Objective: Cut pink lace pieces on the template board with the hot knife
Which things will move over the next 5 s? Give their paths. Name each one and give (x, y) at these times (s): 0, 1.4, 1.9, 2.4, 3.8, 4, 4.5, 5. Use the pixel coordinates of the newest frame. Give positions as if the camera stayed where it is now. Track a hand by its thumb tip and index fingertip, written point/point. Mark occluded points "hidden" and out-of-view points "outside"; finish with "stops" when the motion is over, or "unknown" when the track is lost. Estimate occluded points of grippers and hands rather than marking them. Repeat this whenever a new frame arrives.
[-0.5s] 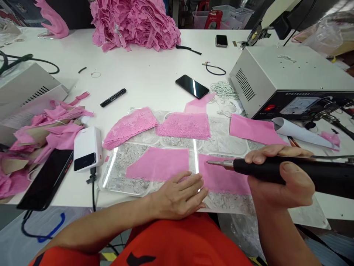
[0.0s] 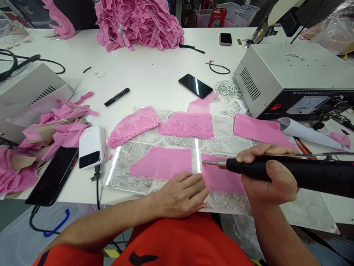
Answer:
black hot knife: (293, 173) outside (348, 216) (313, 219) stops
lined pink lace panel: (163, 163) (163, 163) (163, 163) (163, 163) (157, 168) (150, 141) (130, 128) hidden
lined pink lace panel: (222, 177) (245, 177) (227, 180) (182, 174) (161, 162) (154, 136) (133, 124) (131, 124)
left hand: (208, 204)/(208, 190) (225, 188)/(229, 187) (268, 185)/(264, 187) (166, 158)/(166, 159) (136, 162)/(137, 166) (122, 124)/(125, 128) (113, 137)/(115, 142) (165, 131)/(165, 135)
right hand: (264, 160)/(268, 158) outside unknown

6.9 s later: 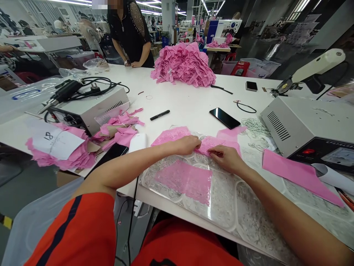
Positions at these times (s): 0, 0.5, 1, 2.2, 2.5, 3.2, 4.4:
sheer pink lace piece: (213, 145) (206, 148) (232, 146) (283, 210) stops
plain pink fabric piece: (296, 174) (296, 174) (296, 174) (296, 174) (302, 168) (296, 165) (293, 163)
left hand: (191, 148)/(196, 151) (197, 142)/(206, 145) (237, 149)/(215, 151) (255, 162)/(255, 166) (269, 168)/(268, 164) (267, 164)/(264, 166) (268, 159)/(268, 161)
right hand: (211, 153)/(206, 153) (202, 149)/(204, 147) (231, 134)/(232, 133) (310, 191)/(303, 188) (322, 191)/(312, 188) (292, 177)/(284, 173) (289, 171)/(283, 168)

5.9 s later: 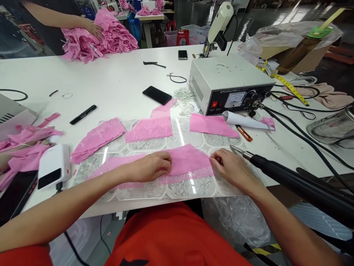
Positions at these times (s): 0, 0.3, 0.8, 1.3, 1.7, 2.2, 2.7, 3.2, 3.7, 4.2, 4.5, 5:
plain pink fabric piece: (185, 160) (188, 164) (183, 168) (184, 169) (184, 168) (184, 168) (183, 168) (183, 168) stops
plain pink fabric piece: (185, 158) (188, 162) (181, 165) (182, 165) (182, 165) (181, 165) (180, 165) (181, 166) (183, 168) (169, 167) (130, 169) (120, 177)
left hand: (169, 169)/(165, 178) (167, 171)/(164, 180) (207, 167)/(211, 166) (210, 165)/(213, 169) (211, 164)/(212, 169) (211, 165)/(211, 169) (210, 162)/(213, 166) (210, 163)/(213, 167) (208, 159)/(211, 164) (176, 143)/(174, 147) (117, 157)/(116, 158) (91, 183)/(93, 189)
right hand: (213, 158)/(214, 162) (217, 165)/(218, 170) (214, 166)/(215, 162) (219, 167)/(216, 169) (216, 171)/(212, 174) (214, 171)/(214, 178) (214, 171)/(219, 181) (214, 170)/(214, 177) (215, 171)/(220, 180) (177, 173)/(185, 166) (155, 170)/(153, 171) (140, 186)/(134, 192)

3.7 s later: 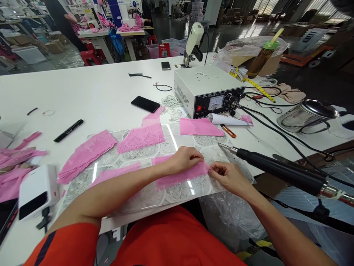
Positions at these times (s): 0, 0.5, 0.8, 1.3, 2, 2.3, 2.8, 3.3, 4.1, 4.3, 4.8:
black hot knife: (282, 171) (282, 171) (282, 171) (282, 171) (282, 171) (282, 171) (282, 171) (282, 171) (282, 171) (282, 171) (280, 164)
plain pink fabric piece: (178, 171) (169, 170) (134, 177) (127, 186) (132, 187) (131, 186) (126, 187) (120, 185) stops
left hand: (200, 159)/(204, 163) (169, 148)/(168, 152) (111, 169)/(111, 171) (83, 203)/(86, 209) (106, 182)/(108, 182) (106, 180)/(106, 183) (100, 181)/(106, 179) (179, 179)/(188, 172) (176, 180)/(188, 171) (176, 180)/(188, 171) (181, 183)/(192, 174)
right hand: (208, 169)/(213, 177) (173, 177)/(180, 169) (151, 177)/(150, 179) (137, 196)/(132, 204) (145, 171)/(147, 171) (145, 169)/(148, 173) (165, 159)/(164, 160) (218, 170)/(215, 169) (223, 175)/(218, 173) (242, 171)/(246, 169) (284, 158)/(282, 151)

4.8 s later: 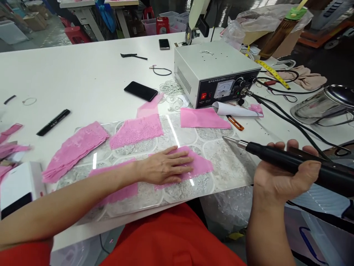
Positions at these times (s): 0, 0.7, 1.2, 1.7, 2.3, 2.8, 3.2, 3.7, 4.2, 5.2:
black hot knife: (299, 164) (309, 172) (299, 179) (299, 179) (257, 182) (227, 184) (221, 186) (221, 188) (220, 190) (201, 199)
left hand: (181, 181)/(192, 171) (180, 181)/(192, 171) (180, 181)/(193, 172) (181, 181)/(193, 172) (178, 176)/(189, 167) (163, 178)/(170, 167) (157, 188)/(159, 187) (154, 189)/(161, 188) (151, 193)/(164, 193) (152, 195)/(165, 193)
right hand: (304, 158)/(301, 149) (314, 163)/(295, 153) (303, 170)/(289, 164) (301, 172)/(288, 165) unknown

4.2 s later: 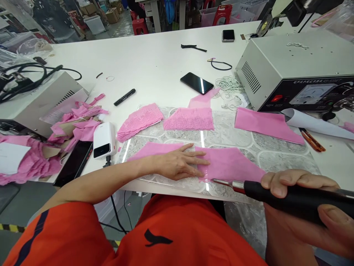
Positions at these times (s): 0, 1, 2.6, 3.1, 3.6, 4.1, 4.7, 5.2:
black hot knife: (299, 200) (279, 199) (236, 185) (230, 183) (184, 173) (125, 171) (118, 170) (120, 169)
left hand: (193, 176)/(204, 180) (194, 178)/(205, 181) (164, 171)/(175, 167) (162, 169)/(173, 166) (131, 160)/(144, 161) (135, 165)/(144, 160) stops
right hand: (317, 209)/(302, 187) (287, 204)/(273, 184) (246, 191)/(236, 171) (243, 187)/(235, 175) (191, 166)/(188, 155) (124, 170)/(123, 157) (118, 168)/(115, 157) (116, 168)/(116, 162)

